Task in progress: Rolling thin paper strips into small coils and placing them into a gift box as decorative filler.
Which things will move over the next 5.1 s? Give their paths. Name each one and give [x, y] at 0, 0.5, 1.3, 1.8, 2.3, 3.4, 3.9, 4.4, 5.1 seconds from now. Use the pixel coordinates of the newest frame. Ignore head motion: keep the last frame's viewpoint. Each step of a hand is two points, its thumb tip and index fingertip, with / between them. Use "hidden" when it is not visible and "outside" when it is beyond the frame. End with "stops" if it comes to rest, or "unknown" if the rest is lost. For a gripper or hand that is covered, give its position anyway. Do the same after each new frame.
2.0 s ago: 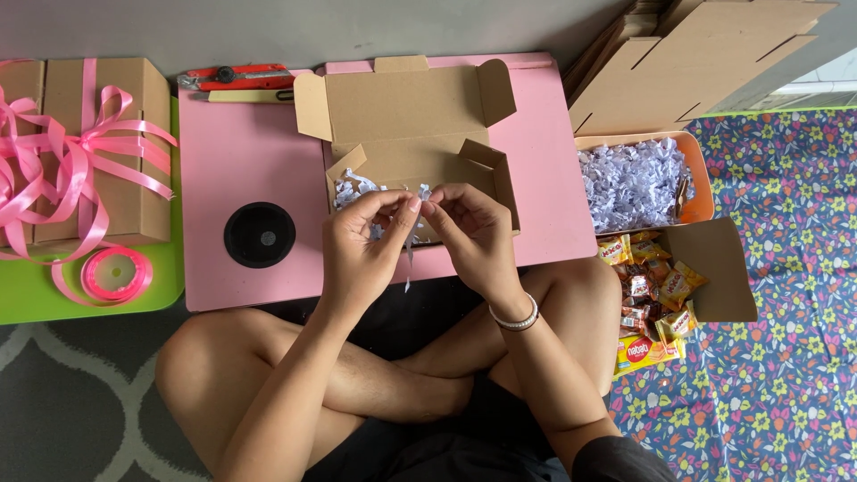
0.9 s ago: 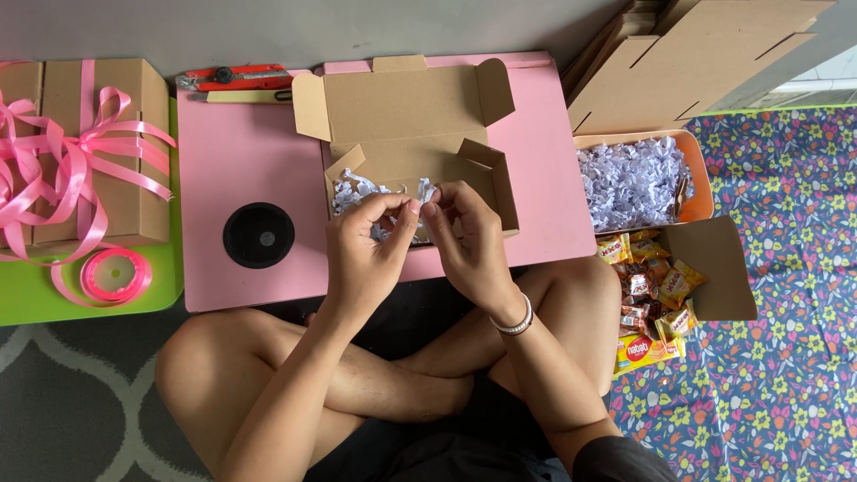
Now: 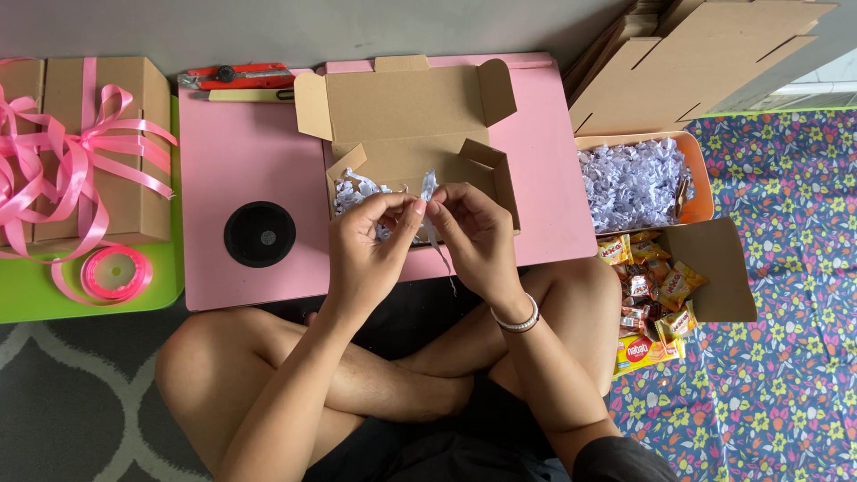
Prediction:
thin white paper strip: [427, 208] [426, 212] [430, 199] [427, 199] [429, 206] [421, 213] [425, 216] [424, 211] [437, 227]

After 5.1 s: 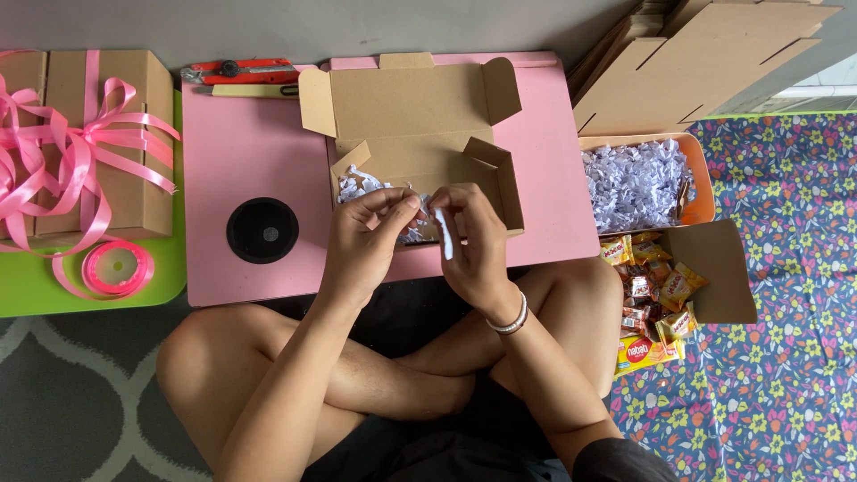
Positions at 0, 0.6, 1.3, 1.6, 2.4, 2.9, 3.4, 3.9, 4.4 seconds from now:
thin white paper strip: [439, 225] [380, 184] [418, 196] [414, 195] [424, 197] [426, 207] [423, 204] [420, 197] [415, 206]
left hand: [416, 205]/[424, 206] [376, 182]/[383, 186] [423, 201]/[424, 207] [414, 196]/[424, 204] [429, 210]/[426, 212] [419, 209]/[423, 212] [417, 206]/[427, 211] [421, 201]/[428, 202] [396, 186]/[411, 193]

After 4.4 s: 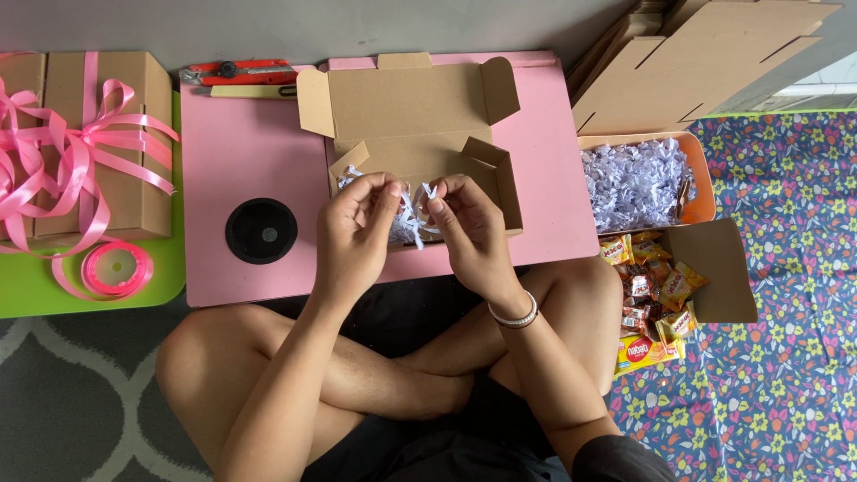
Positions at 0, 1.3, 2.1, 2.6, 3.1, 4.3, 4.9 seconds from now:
thin white paper strip: [414, 206] hidden hidden hidden hidden [436, 197] [438, 199]
left hand: [395, 187]/[410, 194] [392, 171]/[403, 148] [299, 156]/[363, 110] [432, 236]/[459, 150] [450, 226]/[462, 195] [432, 213]/[427, 206] [503, 211]/[489, 195]
right hand: [432, 204]/[429, 206] [406, 136]/[387, 104] [364, 211]/[323, 172] [448, 175]/[423, 67] [493, 125]/[478, 91] [605, 180]/[604, 177] [616, 173]/[614, 165]

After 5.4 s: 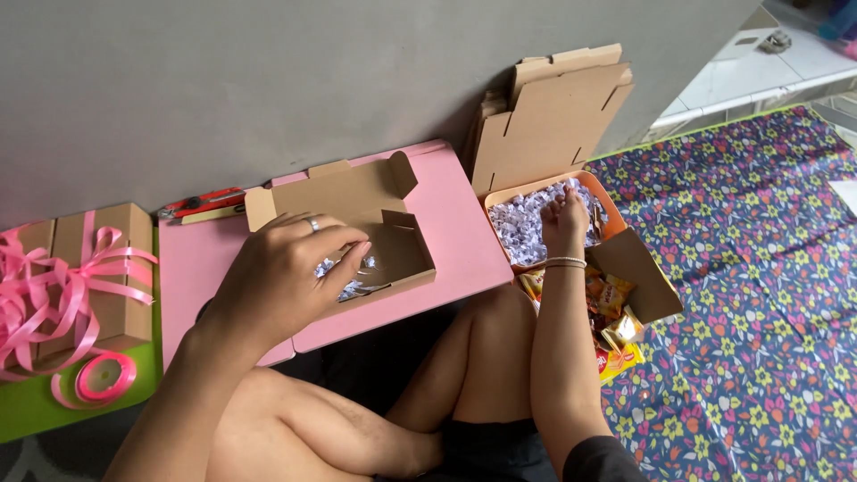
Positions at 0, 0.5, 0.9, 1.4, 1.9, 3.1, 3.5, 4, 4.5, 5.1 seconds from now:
narrow crinkled white paper strip: hidden hidden hidden hidden hidden hidden hidden [502, 176] [351, 228] [366, 240]
left hand: [360, 247]/[359, 248] [301, 191]/[310, 197] [252, 208]/[255, 207] [277, 237]/[286, 231] [276, 234]/[285, 228] [272, 217]/[272, 213] [271, 219]/[271, 216] [347, 234]/[344, 212] [343, 233]/[347, 232] [346, 249]/[350, 254]
right hand: [574, 187]/[568, 189] [424, 160]/[427, 185] [325, 209]/[328, 235] [314, 225]/[311, 230] [312, 242]/[297, 227] [561, 228]/[559, 205] [567, 217]/[557, 217] [501, 180]/[507, 161] [349, 247]/[365, 214] [386, 237]/[380, 225]

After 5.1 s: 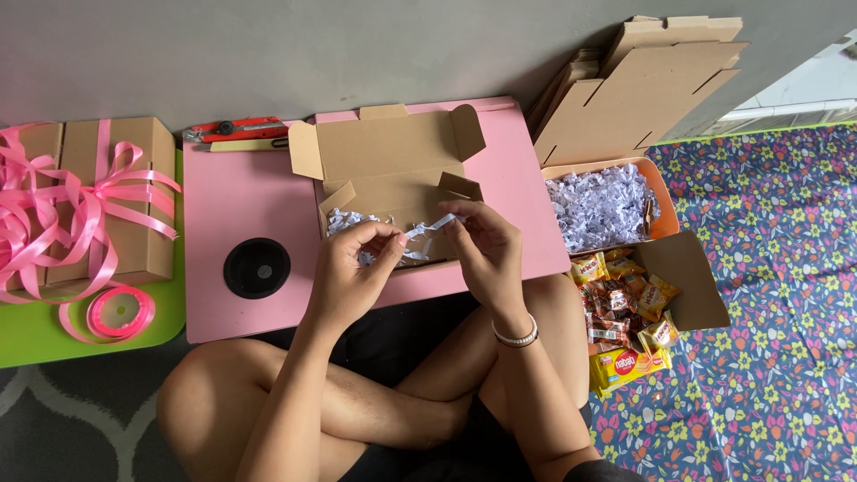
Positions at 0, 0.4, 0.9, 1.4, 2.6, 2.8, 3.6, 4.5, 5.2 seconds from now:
narrow crinkled white paper strip: [426, 228] [410, 238] [415, 226] [422, 228] hidden hidden hidden hidden hidden
wide white paper strip: hidden hidden hidden hidden hidden hidden hidden [618, 163] [462, 198]
left hand: [406, 238]/[409, 243] [410, 236]/[409, 246] [392, 229]/[391, 224] [357, 240]/[364, 251] [427, 252]/[406, 184] [466, 312]/[456, 229] [387, 217]/[383, 220] [386, 214]/[384, 218] [467, 217]/[451, 181]
right hand: [447, 224]/[441, 209] [418, 244]/[413, 239] [451, 224]/[442, 214] [481, 207]/[483, 198] [403, 321]/[369, 245] [458, 272]/[417, 189] [625, 154]/[624, 148] [622, 160]/[621, 154] [464, 200]/[457, 190]

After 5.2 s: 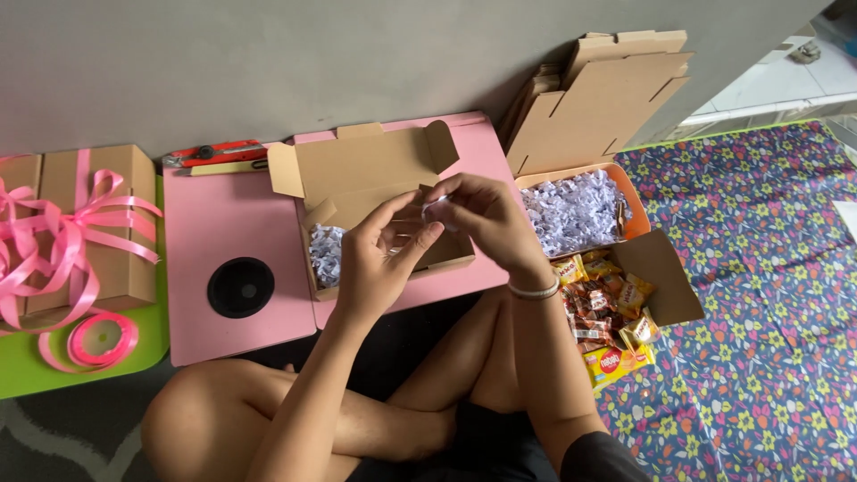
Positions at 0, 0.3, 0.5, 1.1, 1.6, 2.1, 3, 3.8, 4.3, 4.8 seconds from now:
wide white paper strip: [434, 209] [384, 211] [387, 211] [406, 236] [399, 233] [392, 249] [389, 249] [407, 271] [406, 269] [390, 251]
left hand: [438, 227]/[421, 193] [393, 225]/[399, 213] [389, 229]/[401, 215] [392, 249]/[390, 223] [369, 240]/[360, 225] [386, 251]/[382, 226] [385, 253]/[389, 255] [394, 250]/[393, 249] [385, 242]/[392, 247] [386, 245]/[390, 250]
right hand: [436, 211]/[429, 201] [456, 201]/[455, 184] [489, 203]/[485, 192] [423, 227]/[423, 221] [430, 241]/[436, 233] [394, 257]/[397, 251] [395, 251]/[395, 252] [401, 252]/[400, 241] [397, 247]/[397, 246] [391, 250]/[394, 246]

